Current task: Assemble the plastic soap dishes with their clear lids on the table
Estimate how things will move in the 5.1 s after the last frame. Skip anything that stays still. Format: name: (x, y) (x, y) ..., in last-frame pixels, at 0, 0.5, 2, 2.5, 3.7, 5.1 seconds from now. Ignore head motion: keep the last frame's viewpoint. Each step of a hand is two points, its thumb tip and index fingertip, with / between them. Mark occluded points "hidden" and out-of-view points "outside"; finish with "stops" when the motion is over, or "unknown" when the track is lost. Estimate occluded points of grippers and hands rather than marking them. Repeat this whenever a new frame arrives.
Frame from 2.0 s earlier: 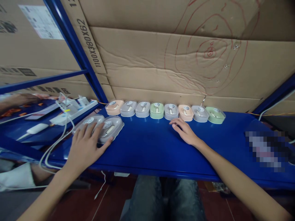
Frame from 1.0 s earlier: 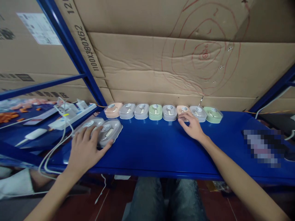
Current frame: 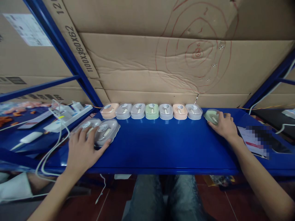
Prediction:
green soap dish shell: (212, 117) (188, 130) (164, 129) (163, 130) (163, 129) (162, 128)
clear lid with round sticker: (212, 115) (188, 127) (164, 125) (169, 118) (186, 125) (185, 123)
white soap dish base: (214, 119) (190, 131) (163, 130) stops
left hand: (108, 138)/(99, 126) (145, 138)/(147, 123) (164, 140)/(164, 116) (165, 141)/(162, 113) (163, 141)/(164, 123) (162, 140)/(165, 117)
right hand: (208, 121)/(217, 114) (191, 140)/(189, 127) (166, 137)/(164, 120) (172, 128)/(168, 116) (193, 133)/(186, 119) (161, 138)/(159, 128)

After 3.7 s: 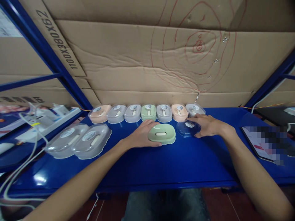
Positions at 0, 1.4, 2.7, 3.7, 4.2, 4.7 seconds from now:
green soap dish shell: (162, 134) (161, 133) (175, 116) (164, 130) stops
left hand: (162, 147)/(163, 126) (162, 146)/(164, 120) (161, 146)/(161, 118) (162, 141)/(161, 119) (162, 143)/(164, 122) (162, 144)/(163, 122)
right hand: (195, 136)/(186, 120) (161, 144)/(157, 132) (188, 108)/(177, 111) (165, 142)/(163, 124) (165, 143)/(163, 126) (165, 144)/(161, 127)

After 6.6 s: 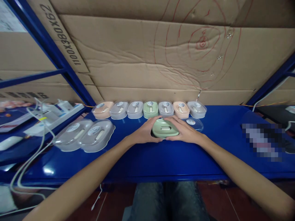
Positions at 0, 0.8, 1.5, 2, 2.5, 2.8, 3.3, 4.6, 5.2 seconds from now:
clear lid with round sticker: (193, 124) (193, 124) (193, 124) (193, 124) (193, 124) (193, 124) (188, 124) (168, 126) (166, 128)
left hand: (162, 141)/(164, 116) (163, 142)/(164, 116) (163, 142)/(164, 118) (163, 142)/(165, 119) (163, 142)/(166, 120) (163, 142)/(165, 120) (162, 139)/(163, 119) (168, 144)/(166, 114) (168, 144)/(167, 115)
right hand: (165, 140)/(162, 120) (165, 140)/(161, 122) (166, 141)/(161, 123) (165, 141)/(161, 124) (166, 142)/(161, 123) (174, 129)/(174, 117) (182, 135)/(178, 122) (164, 139)/(159, 123) (163, 140)/(158, 125)

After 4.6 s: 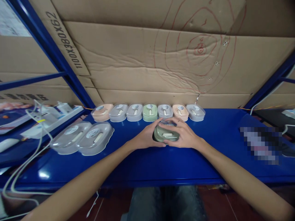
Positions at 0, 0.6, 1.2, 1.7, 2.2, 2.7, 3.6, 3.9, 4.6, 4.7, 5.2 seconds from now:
green soap dish shell: (166, 135) (165, 135) (165, 135) (165, 135) (165, 136) (166, 136) (168, 136) (154, 137) (120, 138) stops
clear lid with round sticker: (167, 130) (165, 131) (165, 131) (166, 131) (166, 131) (166, 133) (168, 133) (154, 134) (120, 136) stops
white soap dish base: (167, 135) (167, 135) (167, 136) (167, 136) (167, 136) (166, 138) (167, 136) (153, 137) (120, 139) stops
left hand: (167, 147)/(166, 117) (167, 147)/(166, 118) (167, 147)/(166, 118) (167, 148)/(167, 118) (168, 148)/(168, 120) (168, 147)/(169, 121) (164, 149)/(173, 131) (151, 150)/(158, 131) (124, 146)/(121, 130) (124, 146)/(121, 130) (127, 143)/(118, 129)
right hand: (164, 142)/(159, 126) (163, 144)/(158, 128) (162, 144)/(157, 128) (162, 144)/(157, 128) (162, 144)/(157, 129) (164, 133)/(162, 125) (176, 116)/(171, 121) (175, 116)/(171, 120) (174, 117)/(170, 122) stops

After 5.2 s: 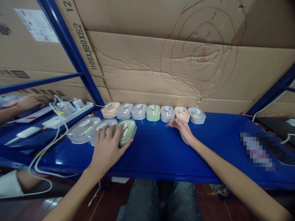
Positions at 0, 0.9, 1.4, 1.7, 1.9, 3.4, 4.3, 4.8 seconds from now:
gray soap dish shell: (197, 116) (196, 115) (203, 122) (206, 130) hidden (170, 135) stops
clear lid with round sticker: (197, 114) (196, 113) (203, 119) (206, 127) hidden (176, 124) (189, 128) (192, 128)
white soap dish base: (196, 115) (196, 117) (203, 124) (206, 131) hidden (169, 135) stops
left hand: (130, 138)/(124, 125) (164, 139)/(165, 124) (168, 129)/(168, 127) (168, 129)/(168, 127) (170, 135)/(170, 126) (169, 147)/(169, 120) (168, 148)/(171, 127) (168, 148)/(171, 127)
right hand: (175, 118)/(171, 123) (193, 115)/(194, 111) (195, 117)/(205, 114) (198, 128)/(205, 120) unknown

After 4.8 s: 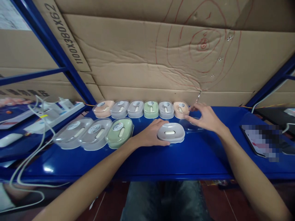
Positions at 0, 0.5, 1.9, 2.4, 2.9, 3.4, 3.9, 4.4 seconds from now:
gray soap dish shell: (171, 133) (167, 133) (171, 125) (181, 115) (190, 110) (191, 111) (188, 113) (188, 112)
left hand: (170, 146)/(171, 124) (167, 145)/(169, 126) (168, 142)/(166, 113) (167, 142)/(166, 116) (168, 141)/(167, 118) (169, 142)/(169, 120) stops
right hand: (184, 120)/(186, 114) (163, 146)/(161, 122) (167, 133)/(169, 118) (182, 112)/(181, 111) (203, 99)/(185, 105) (202, 100)/(189, 106) (199, 100)/(182, 106) (199, 100)/(181, 106)

